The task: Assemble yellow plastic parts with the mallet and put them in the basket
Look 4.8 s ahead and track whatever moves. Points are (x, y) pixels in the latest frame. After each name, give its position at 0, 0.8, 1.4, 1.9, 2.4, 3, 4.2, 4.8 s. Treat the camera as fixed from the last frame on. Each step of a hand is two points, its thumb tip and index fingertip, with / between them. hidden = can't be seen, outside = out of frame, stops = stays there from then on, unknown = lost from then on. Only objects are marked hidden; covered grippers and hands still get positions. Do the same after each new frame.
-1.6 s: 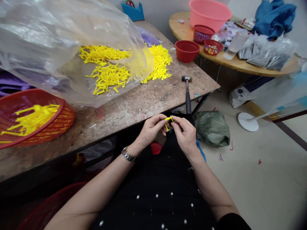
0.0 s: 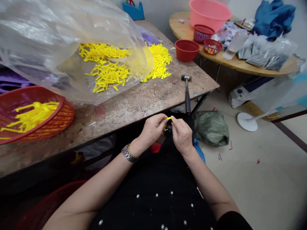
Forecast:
mallet with black handle: (187, 95) (187, 95) (187, 95) (187, 95) (187, 95) (189, 95) (173, 105) (180, 96)
yellow plastic bracket: (168, 119) (169, 119) (171, 116) (162, 106) (155, 97) stops
left hand: (168, 120)/(168, 124) (166, 120)/(168, 125) (169, 121)/(169, 122) (155, 109)/(157, 113) (151, 98)/(150, 101) stops
right hand: (174, 123)/(169, 117) (173, 123)/(169, 116) (174, 120)/(173, 116) (186, 118)/(183, 116) (196, 103)/(190, 106) (191, 100)/(188, 103) (184, 124)/(181, 112) (187, 121)/(185, 106)

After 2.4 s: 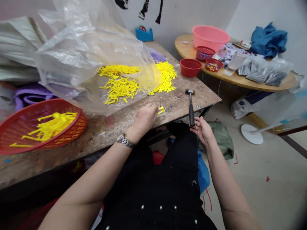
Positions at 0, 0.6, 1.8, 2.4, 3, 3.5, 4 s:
mallet with black handle: (191, 107) (194, 108) (178, 118) (185, 110) (180, 117) (183, 114) (190, 114)
right hand: (200, 116)/(194, 119) (195, 113)/(192, 116) (188, 136)/(186, 125) (192, 134)/(190, 120) (188, 135)/(186, 123) (189, 135)/(188, 123) (192, 127)/(191, 119)

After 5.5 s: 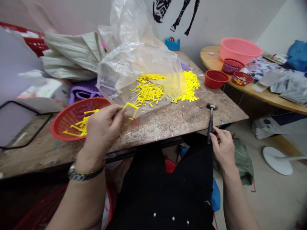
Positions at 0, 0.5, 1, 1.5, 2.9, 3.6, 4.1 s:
mallet with black handle: (211, 123) (211, 112) stops
yellow plastic bracket: hidden hidden hidden hidden (184, 125) (182, 120) (173, 113)
left hand: (123, 112)/(126, 113) (95, 104)/(96, 101) (150, 104)/(150, 105) (151, 104)/(150, 105) (183, 125)/(181, 123) (186, 121)/(184, 124) (175, 113)/(173, 115)
right hand: (212, 134)/(213, 127) (206, 141)/(209, 131) (206, 138)/(209, 130) (206, 130)/(209, 124) (190, 129)/(187, 132) (185, 128)/(183, 132) (197, 113)/(193, 113)

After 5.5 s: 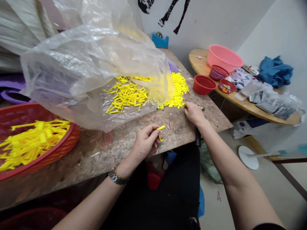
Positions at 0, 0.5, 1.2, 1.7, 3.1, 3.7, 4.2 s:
yellow plastic bracket: (161, 129) (162, 131) (173, 144) (176, 148) (179, 152) (181, 154) (183, 155)
small yellow plastic pin: hidden (185, 122) (189, 143) (186, 147) (182, 155) (187, 153) (187, 155)
left hand: (163, 130)/(162, 131) (165, 132)/(163, 134) (174, 145)/(174, 147) (178, 149)/(177, 151) (183, 155)/(180, 156) (183, 159)/(183, 156) (185, 159)/(182, 160)
right hand: (187, 108)/(184, 109) (186, 125)/(186, 127) (188, 145)/(181, 146) (187, 151)/(185, 151) (186, 160)/(179, 155) (191, 160)/(185, 152) (190, 162)/(184, 153)

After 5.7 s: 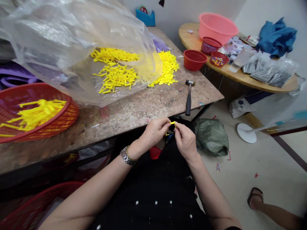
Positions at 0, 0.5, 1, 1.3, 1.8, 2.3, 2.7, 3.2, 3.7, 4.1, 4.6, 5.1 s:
mallet with black handle: (189, 97) (189, 97) (189, 97) (189, 97) (189, 97) (196, 97) (195, 104) (181, 114) (178, 117) (188, 109) (186, 109) (184, 111)
yellow plastic bracket: (172, 124) (175, 118) (170, 112) (161, 106) stops
small yellow plastic pin: (175, 124) (180, 119) hidden hidden hidden hidden hidden hidden hidden hidden hidden hidden
left hand: (170, 125)/(171, 129) (174, 125)/(173, 127) (165, 116)/(165, 122) (157, 108)/(156, 111) (157, 106)/(155, 110) (159, 107)/(158, 109) stops
right hand: (177, 129)/(172, 123) (180, 125)/(179, 120) (188, 121)/(185, 118) (198, 109)/(198, 105) (187, 108)/(191, 104) (196, 105)/(195, 107) (195, 118)/(195, 117) (189, 135)/(189, 121) (187, 136)/(186, 123) (195, 137)/(197, 120) (193, 136)/(194, 119) (191, 136)/(193, 120)

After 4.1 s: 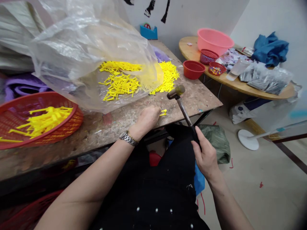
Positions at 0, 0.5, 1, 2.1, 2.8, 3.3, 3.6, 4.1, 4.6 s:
mallet with black handle: (187, 116) (185, 117) (183, 118) (196, 115) (188, 109) stops
yellow plastic bracket: (163, 112) (163, 112) (163, 112) (165, 111) (171, 116) (173, 121) (169, 123) (56, 95) (60, 115)
left hand: (159, 112)/(158, 116) (158, 112)/(158, 115) (159, 112)/(158, 116) (161, 112)/(159, 118) (167, 118)/(167, 124) (168, 125)/(169, 131) (162, 127)/(162, 133) (47, 105)/(53, 102) (72, 105)/(77, 106)
right hand: (194, 143)/(196, 126) (192, 143)/(194, 126) (191, 143)/(192, 127) (195, 122)/(196, 115) (191, 118)/(189, 114) (176, 123)/(174, 127) (172, 126)/(169, 124) (164, 132)/(160, 128) (162, 136)/(157, 133)

